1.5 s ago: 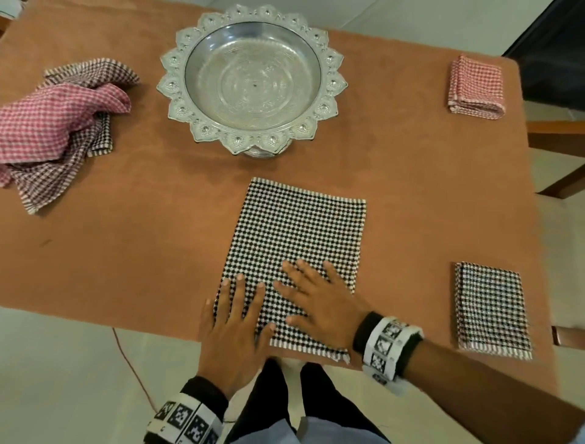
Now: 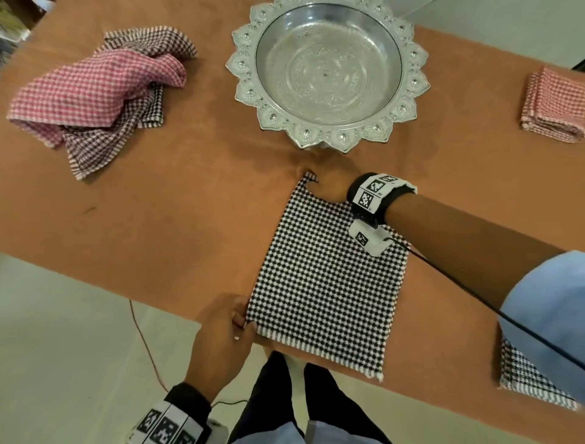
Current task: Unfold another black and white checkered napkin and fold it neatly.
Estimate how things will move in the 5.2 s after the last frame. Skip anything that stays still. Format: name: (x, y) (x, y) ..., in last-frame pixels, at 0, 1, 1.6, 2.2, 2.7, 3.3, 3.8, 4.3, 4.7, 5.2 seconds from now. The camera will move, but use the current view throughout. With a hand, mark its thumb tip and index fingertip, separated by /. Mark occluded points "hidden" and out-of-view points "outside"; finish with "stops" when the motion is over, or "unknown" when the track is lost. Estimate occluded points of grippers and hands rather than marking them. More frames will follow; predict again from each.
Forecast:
black and white checkered napkin: (327, 279) (331, 274) (333, 297) (321, 311) (320, 316) (323, 312) stops
left hand: (255, 324)/(255, 309) (315, 182)/(307, 182) (279, 247)/(286, 244) (243, 319)/(250, 322) (240, 324)/(247, 331) (298, 348)/(296, 279) (297, 339)/(300, 271) (350, 405)/(357, 377) (361, 393)/(371, 378) (363, 393)/(381, 382)
right hand: (310, 182)/(299, 165) (408, 226)/(408, 212) (412, 295)/(414, 289) (378, 369)/(379, 360) (370, 382)/(373, 374) (295, 304)/(307, 272) (363, 335)/(389, 301) (377, 310)/(378, 294) (370, 299)/(370, 292) (383, 306)/(390, 303)

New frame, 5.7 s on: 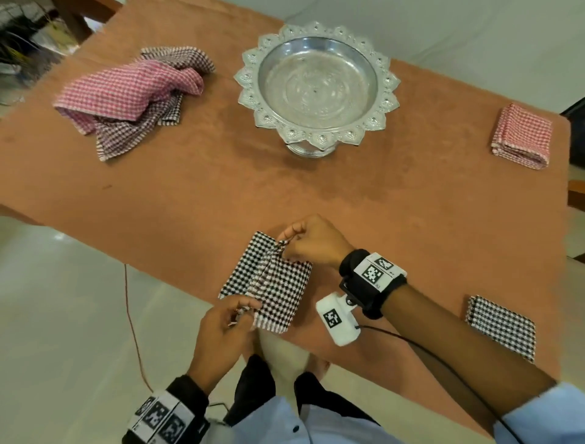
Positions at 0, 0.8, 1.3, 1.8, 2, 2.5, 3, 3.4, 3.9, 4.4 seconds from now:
black and white checkered napkin: (269, 281) (259, 275) (259, 278) (258, 276) (258, 273) (262, 276) (266, 278) (252, 255) (262, 250) (445, 100)
left hand: (250, 313)/(258, 307) (231, 292)/(230, 285) (238, 280)/(230, 282) (251, 284)/(249, 257) (272, 313)/(270, 284) (241, 284)/(241, 262) (244, 280)/(246, 264) (232, 250)/(231, 231) (208, 240)/(214, 227) (212, 134)/(222, 118)
right hand: (284, 254)/(277, 248) (263, 237)/(266, 238) (261, 239)/(267, 238) (269, 244)/(266, 231) (271, 280)/(266, 256) (289, 273)/(306, 248) (274, 270)/(283, 254) (263, 255)/(273, 234) (270, 245)/(277, 235) (456, 86)/(465, 76)

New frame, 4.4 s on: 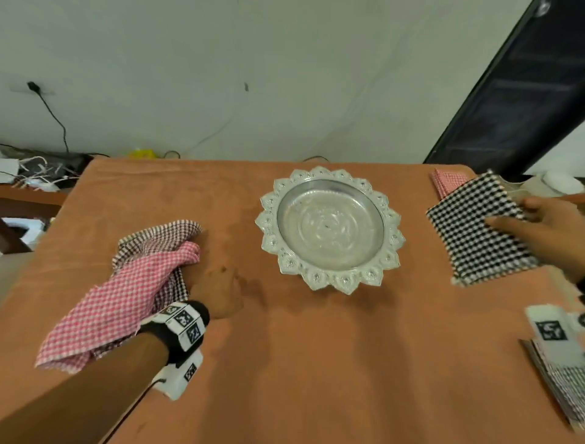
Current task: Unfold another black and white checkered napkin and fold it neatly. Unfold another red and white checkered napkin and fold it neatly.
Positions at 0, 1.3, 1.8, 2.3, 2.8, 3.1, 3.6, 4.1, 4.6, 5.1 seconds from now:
black and white checkered napkin: (483, 229) hidden hidden hidden (301, 174) stops
red and white checkered napkin: (112, 307) (112, 307) (112, 307) (112, 307) (112, 307) (112, 307) (112, 307) (111, 296) (43, 266) outside

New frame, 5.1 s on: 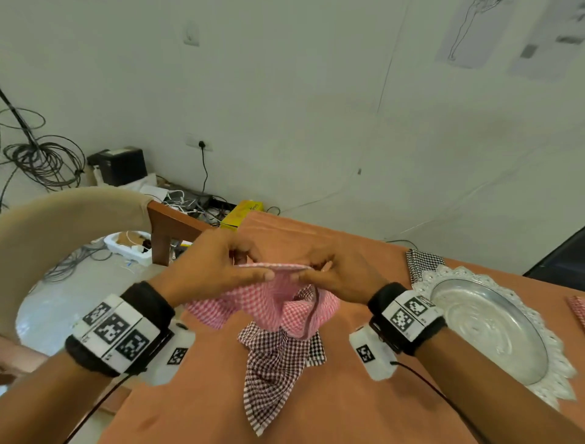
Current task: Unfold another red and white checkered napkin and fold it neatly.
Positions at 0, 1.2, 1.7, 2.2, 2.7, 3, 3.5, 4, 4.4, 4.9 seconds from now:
red and white checkered napkin: (270, 300) (263, 393) (258, 407) (250, 354) (338, 429) outside outside outside outside outside
left hand: (273, 273)/(263, 270) (275, 367)/(275, 354) (242, 371)/(247, 366) (204, 330)/(214, 327) (219, 431)/(240, 372) outside (478, 437)/outside outside outside outside
right hand: (294, 274)/(291, 273) (270, 363)/(271, 370) (316, 356)/(309, 361) (320, 308)/(309, 303) (473, 440)/(467, 442) outside outside outside outside outside

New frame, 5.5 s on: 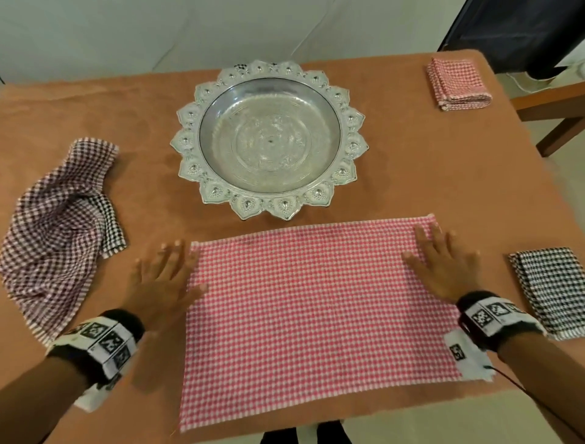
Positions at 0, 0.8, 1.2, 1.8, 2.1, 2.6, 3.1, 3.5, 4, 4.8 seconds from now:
red and white checkered napkin: (315, 316) (320, 316) (325, 318) (338, 312) (348, 310) (304, 327) (253, 338) (250, 336) (249, 333) (253, 323)
left hand: (204, 283)/(191, 246) (219, 389)/(205, 348) (343, 369)/(337, 359) (495, 373)/(487, 350) (492, 362)/(492, 364) (327, 407)/(330, 408) (199, 421)/(199, 425) (191, 414)/(190, 415) (190, 414)/(188, 418) (247, 289)/(239, 252)
right hand: (404, 253)/(417, 228) (438, 371)/(446, 330) (440, 279)/(430, 262) (430, 241)/(425, 230) (426, 226)/(425, 215) (333, 234)/(327, 225) (197, 250)/(197, 251) (192, 249)/(194, 253) (193, 247)/(192, 245) (246, 291)/(248, 256)

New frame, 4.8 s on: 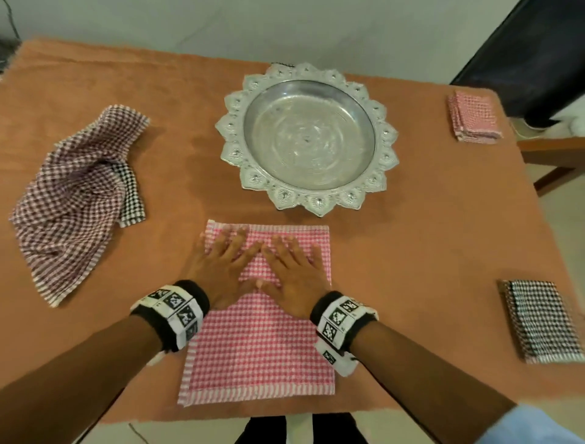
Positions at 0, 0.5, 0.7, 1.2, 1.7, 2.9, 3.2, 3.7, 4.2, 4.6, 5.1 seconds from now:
red and white checkered napkin: (262, 311) (267, 308) (264, 305) (268, 312) (262, 311) (263, 348) (260, 355) (261, 352) (263, 356) (265, 347) (266, 352)
left hand: (264, 277)/(256, 241) (257, 341)/(251, 303) (248, 370)/(242, 333) (222, 362)/(220, 315) (215, 241)/(211, 223) (199, 347)/(199, 339) (188, 400)/(194, 390) (188, 403)/(198, 400) (204, 407)/(210, 361) (249, 360)/(240, 318) (220, 371)/(199, 321)
right hand: (261, 279)/(265, 246) (276, 339)/(275, 293) (262, 378)/(260, 331) (326, 355)/(320, 315) (320, 245)/(323, 224) (338, 336)/(336, 332) (330, 382)/(326, 380) (338, 385)/(328, 383) (311, 376)/(303, 369) (252, 353)/(262, 312) (318, 356)/(326, 315)

